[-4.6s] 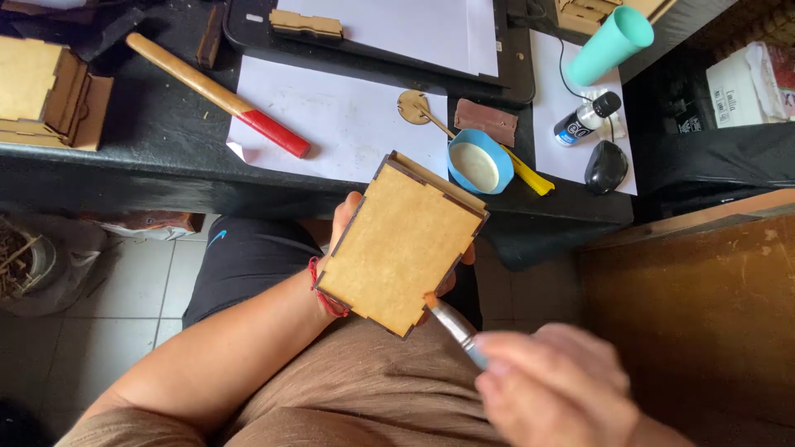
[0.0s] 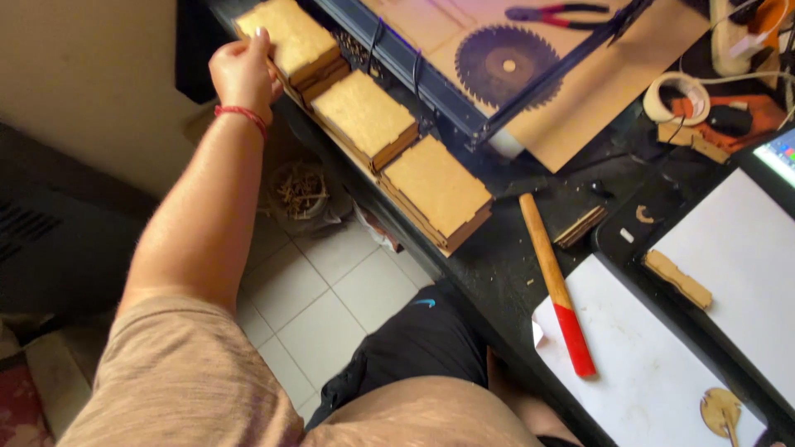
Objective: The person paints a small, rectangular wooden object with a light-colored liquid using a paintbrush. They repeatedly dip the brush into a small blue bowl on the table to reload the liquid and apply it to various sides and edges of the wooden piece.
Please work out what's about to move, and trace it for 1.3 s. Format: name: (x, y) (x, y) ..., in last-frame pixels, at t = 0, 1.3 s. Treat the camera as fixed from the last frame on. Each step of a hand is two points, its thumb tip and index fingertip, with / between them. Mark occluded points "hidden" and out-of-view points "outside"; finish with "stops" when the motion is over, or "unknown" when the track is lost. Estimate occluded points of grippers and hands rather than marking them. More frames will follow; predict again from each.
left hand: (261, 28)/(261, 57) (399, 232)/(403, 231)
right hand: (489, 401)/(524, 375) outside

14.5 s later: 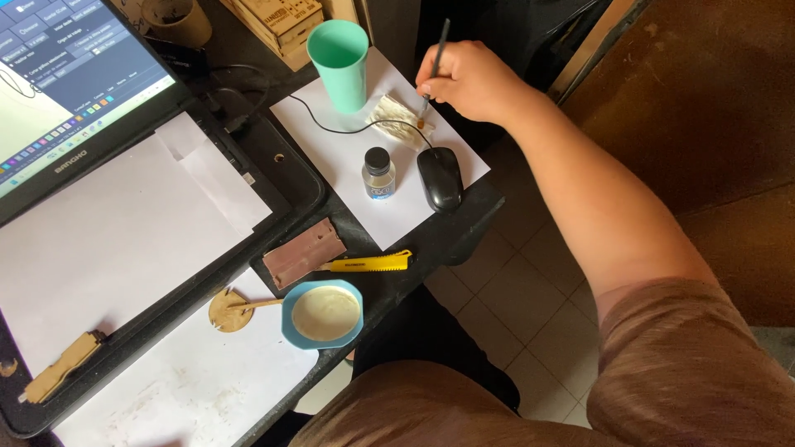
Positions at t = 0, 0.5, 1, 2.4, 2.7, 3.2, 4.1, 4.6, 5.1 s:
paintbrush with dark handle: (434, 72) (471, 69) (449, 194) (407, 428) hidden hidden (210, 7) outside (241, 78)
engraved wooden scoreboard box: (281, 17) (281, 17) (281, 17) (281, 17) (281, 17) (281, 17) (255, 19) outside (165, 358)
right hand: (425, 86)/(424, 90) (444, 73)/(462, 86) (471, 172)/(477, 175) outside/(457, 405) (429, 155)/(411, 162) (276, 40)/(275, 32) (229, 24)/(238, 5) outside (229, 391)/(274, 392)

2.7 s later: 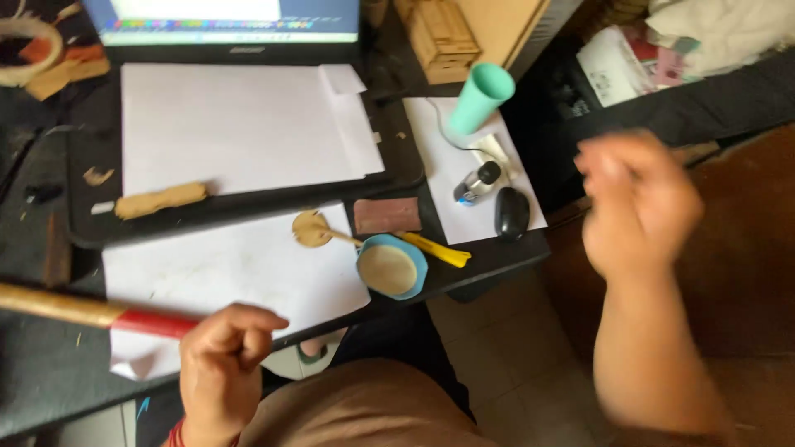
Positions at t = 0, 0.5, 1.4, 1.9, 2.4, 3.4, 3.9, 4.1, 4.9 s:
paintbrush with dark handle: hidden hidden (411, 8) outside (444, 61) (491, 277) (472, 267) (466, 269) (467, 254)
engraved wooden scoreboard box: (443, 35) (443, 35) (433, 32) outside (324, 211) (306, 379) (331, 341) (332, 336) (333, 330)
left hand: (225, 356)/(283, 330) (311, 356)/(304, 332) (311, 317)/(300, 323) (306, 320)/(301, 318) (222, 298)/(263, 294) (266, 383)/(326, 315) (298, 336)/(347, 287) (299, 332)/(349, 290) (298, 325)/(349, 287)
right hand: (607, 155)/(581, 158) (435, 54)/(433, 49) (420, 25)/(427, 18) outside (425, 234)/(428, 261) (453, 272)/(447, 270) (434, 269)/(429, 266) (430, 270)/(428, 266) (432, 265)/(436, 262)

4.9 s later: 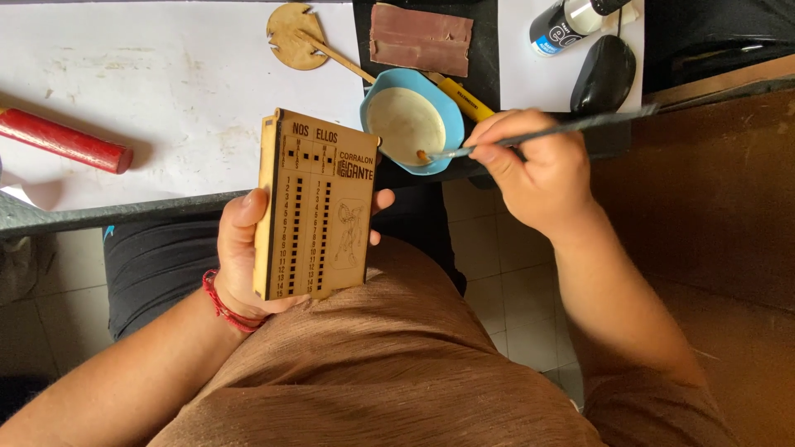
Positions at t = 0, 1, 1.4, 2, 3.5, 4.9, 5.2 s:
paintbrush with dark handle: (537, 134) (459, 311) outside outside outside outside outside
engraved wooden scoreboard box: (318, 206) (281, 259) (240, 310) (240, 362) (279, 384) (275, 414) (271, 430)
left hand: (261, 194)/(350, 148) (185, 236)/(329, 203) (130, 294)/(295, 236) (130, 352)/(289, 305) (203, 376)/(325, 334) (186, 413)/(321, 322) (168, 412)/(321, 335)
right hand: (477, 140)/(486, 136) (388, 282)/(406, 269) (355, 403)/(369, 397) outside outside outside outside

